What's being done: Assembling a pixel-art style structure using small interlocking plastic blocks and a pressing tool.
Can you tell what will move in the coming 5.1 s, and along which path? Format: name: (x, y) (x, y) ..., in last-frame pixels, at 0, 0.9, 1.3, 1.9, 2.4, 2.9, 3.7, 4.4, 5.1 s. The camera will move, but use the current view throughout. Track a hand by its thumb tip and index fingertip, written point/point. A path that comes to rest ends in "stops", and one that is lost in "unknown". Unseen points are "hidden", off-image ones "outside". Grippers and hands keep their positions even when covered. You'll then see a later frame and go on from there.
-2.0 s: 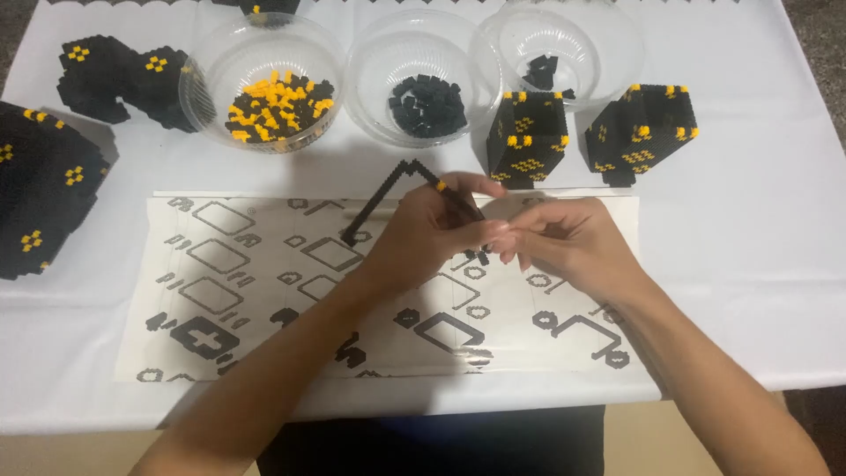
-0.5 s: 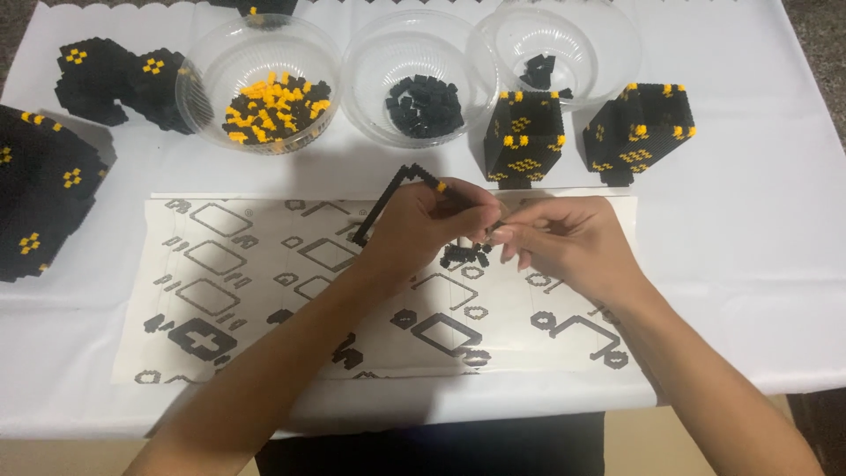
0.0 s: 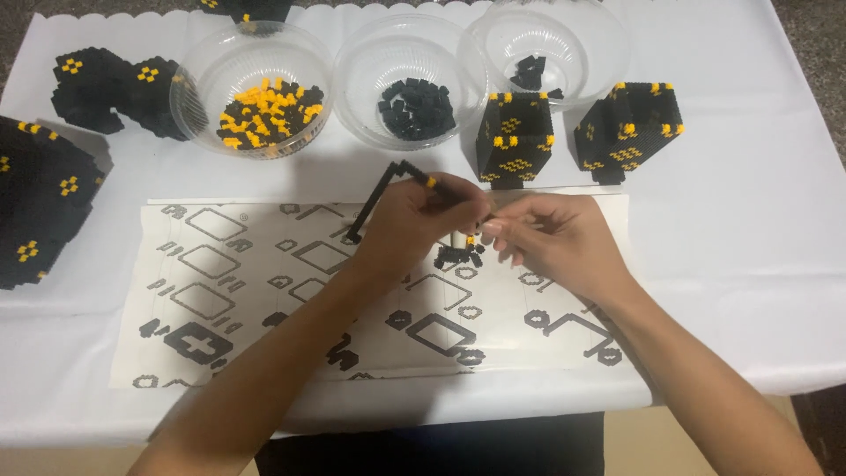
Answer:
angled black block frame with yellow accent: (407, 171) (415, 172) (417, 171) (425, 170) (453, 151) (442, 163) (432, 201) (424, 198) (435, 201)
small black block piece: hidden (483, 212) (482, 225) (482, 229) hidden hidden hidden (500, 208) (480, 207)
left hand: (483, 214)/(483, 204) (484, 193)/(490, 203) (475, 193)/(485, 197) (487, 208)/(483, 206) (486, 215)/(483, 188) (450, 181)/(442, 149) (465, 211)/(465, 198) (461, 202)/(456, 176) (461, 205)/(466, 186)
right hand: (493, 228)/(489, 229) (494, 231)/(495, 231) (491, 238)/(488, 238) (488, 239)/(489, 223) (506, 198)/(501, 202) (506, 205)/(497, 207) (492, 222)/(478, 229) (508, 217)/(492, 220) (495, 227)/(485, 221)

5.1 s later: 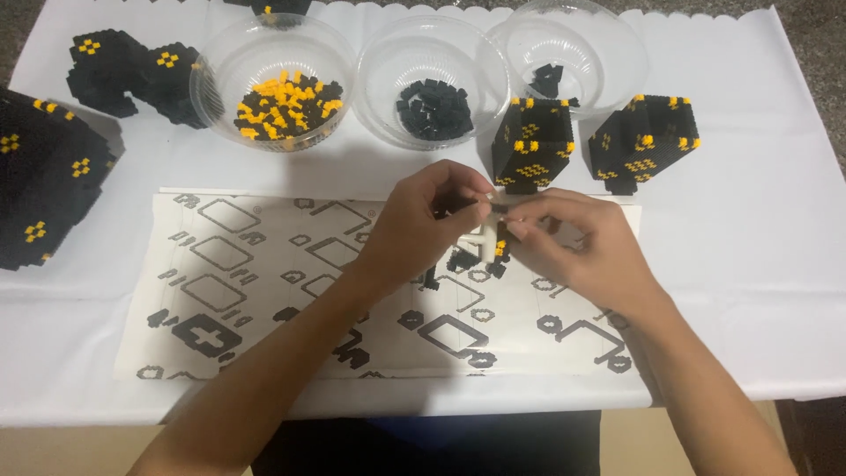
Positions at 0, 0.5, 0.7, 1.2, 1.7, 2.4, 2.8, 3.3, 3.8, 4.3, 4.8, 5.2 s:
angled black block frame with yellow accent: (455, 202) (464, 207) (465, 209) (466, 214) (466, 217) (480, 228) (488, 251) (459, 203) (468, 213) (468, 220) (449, 263) (458, 256)
small black block piece: (501, 210) (510, 211) (511, 214) hidden hidden hidden hidden (522, 216) (506, 217) hidden hidden hidden
left hand: (482, 207)/(486, 189) (497, 217)/(495, 194) (500, 216)/(496, 197) (505, 227)/(498, 205) (503, 232)/(502, 212) (511, 246)/(517, 221) (507, 275)/(522, 248) (487, 213)/(484, 193) (490, 223)/(492, 197) (504, 217)/(497, 199) (501, 208)/(496, 198) (492, 202)/(501, 189)
right hand: (515, 231)/(505, 224) (518, 227)/(501, 228) (516, 227)/(498, 228) (513, 233)/(504, 245) (509, 238)/(498, 249) (516, 245)/(505, 260) (527, 223)/(510, 238) (524, 233)/(507, 212) (520, 230)/(515, 200) (515, 223)/(519, 200) (520, 229)/(515, 211) (522, 229)/(502, 205)

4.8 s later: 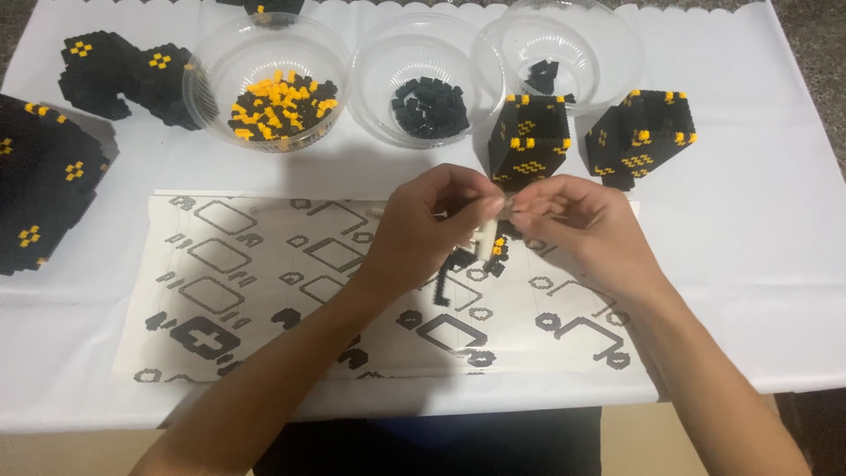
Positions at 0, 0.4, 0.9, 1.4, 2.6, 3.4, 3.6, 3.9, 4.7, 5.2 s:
angled black block frame with yellow accent: (447, 262) (456, 255) (477, 207) (469, 205) (468, 207) (433, 265) (446, 248) (462, 252) (463, 264) (463, 223)
left hand: (498, 205)/(493, 196) (489, 199)/(498, 187) (505, 213)/(498, 188) (506, 209)/(501, 198) (503, 213)/(499, 190) (492, 198)/(488, 184) (485, 196)/(486, 186) (496, 204)/(496, 191) (502, 227)/(503, 202) (506, 219)/(504, 196)
right hand: (517, 227)/(512, 209) (519, 226)/(499, 203) (525, 220)/(520, 194) (517, 220)/(519, 204) (511, 222)/(520, 194) (508, 236)/(507, 210) (509, 257)/(504, 227) (511, 226)/(518, 197) (508, 230)/(520, 218) (504, 237)/(508, 235)

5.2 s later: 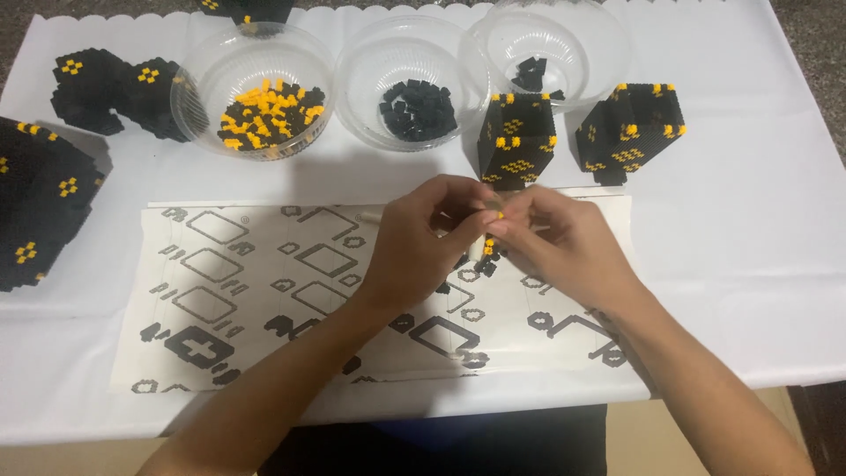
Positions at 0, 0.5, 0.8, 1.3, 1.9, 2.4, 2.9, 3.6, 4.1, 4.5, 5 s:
angled black block frame with yellow accent: (449, 225) (452, 288) (447, 298) (452, 296) (452, 226) (423, 251) (436, 265) (454, 233) hidden hidden hidden
left hand: (491, 220)/(489, 196) (483, 220)/(486, 191) (482, 225)/(476, 193) (484, 214)/(487, 196) (482, 212)/(477, 187) (442, 170)/(439, 156) (452, 187)/(463, 178) (483, 213)/(491, 195) (473, 209)/(481, 188) (485, 211)/(483, 188) (491, 219)/(497, 194)
right hand: (492, 237)/(496, 235) (502, 217)/(486, 237) (497, 223)/(489, 251) (498, 219)/(488, 244) (495, 221)/(479, 242) (508, 215)/(490, 225) (506, 236)/(491, 222) (502, 222)/(488, 246) (486, 232)/(482, 247) (494, 226)/(484, 243) (496, 228)/(489, 243)

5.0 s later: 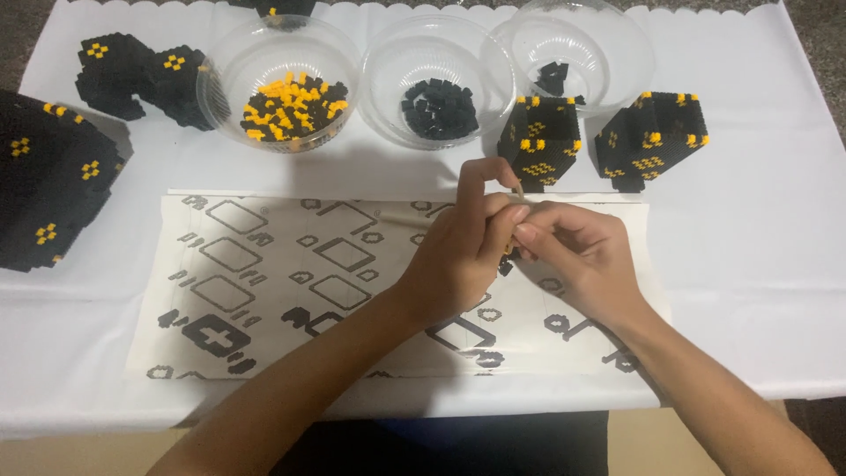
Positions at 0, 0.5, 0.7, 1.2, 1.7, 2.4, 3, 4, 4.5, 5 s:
angled black block frame with yellow accent: hidden hidden hidden hidden (462, 252) (488, 244) (483, 244) (467, 236) (478, 246) (477, 246)
left hand: (519, 219)/(526, 195) (512, 215)/(518, 197) (509, 213)/(512, 194) (501, 199)/(498, 179) (497, 186)/(494, 208) (506, 202)/(520, 186) (502, 218)/(500, 173) (493, 200)/(483, 167) (510, 217)/(502, 184) (509, 213)/(503, 188)
right hand: (519, 229)/(511, 244) (517, 231)/(504, 254) (510, 237)/(502, 249) (543, 211)/(529, 225) (521, 241)/(510, 230) (520, 234)/(517, 227) (521, 221)/(514, 226) (535, 219)/(527, 220) (524, 243)/(508, 232) (520, 227)/(506, 225)

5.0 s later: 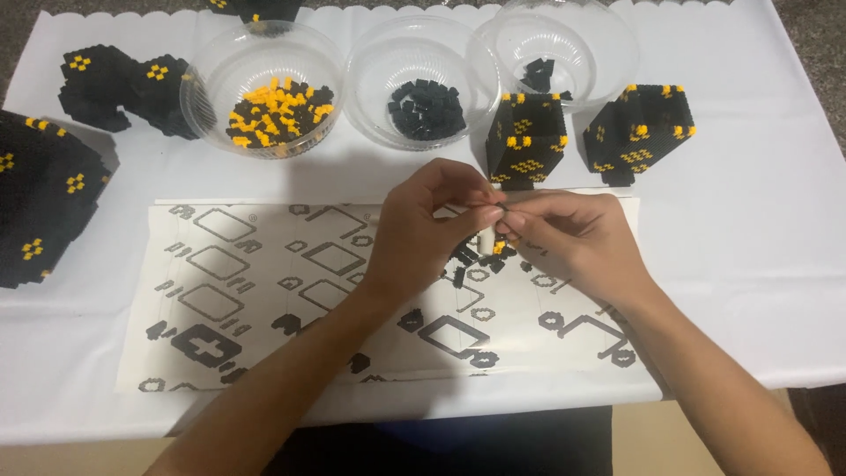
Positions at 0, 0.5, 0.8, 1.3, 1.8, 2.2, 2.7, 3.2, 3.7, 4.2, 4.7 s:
angled black block frame with yellow accent: (465, 246) (486, 214) (504, 206) (485, 211) (485, 202) (489, 207) (502, 213) (509, 211) (491, 210) (474, 210) (480, 208)
left hand: (496, 211)/(489, 186) (494, 215)/(498, 198) (493, 221)/(500, 202) (498, 210)/(498, 195) (483, 208)/(495, 173) (491, 210)/(501, 173) (501, 218)/(509, 196) (508, 217)/(514, 199) (509, 219)/(523, 209) (491, 214)/(490, 179) (491, 216)/(493, 186)
right hand: (508, 224)/(494, 223) (510, 214)/(501, 214) (506, 215)/(505, 215) (521, 202)/(515, 205) (517, 246)/(513, 228) (515, 216)/(500, 215) (517, 212)/(508, 224) (525, 207)/(516, 223) (530, 210)/(521, 226) (524, 229)/(514, 219) (521, 226)/(513, 218)

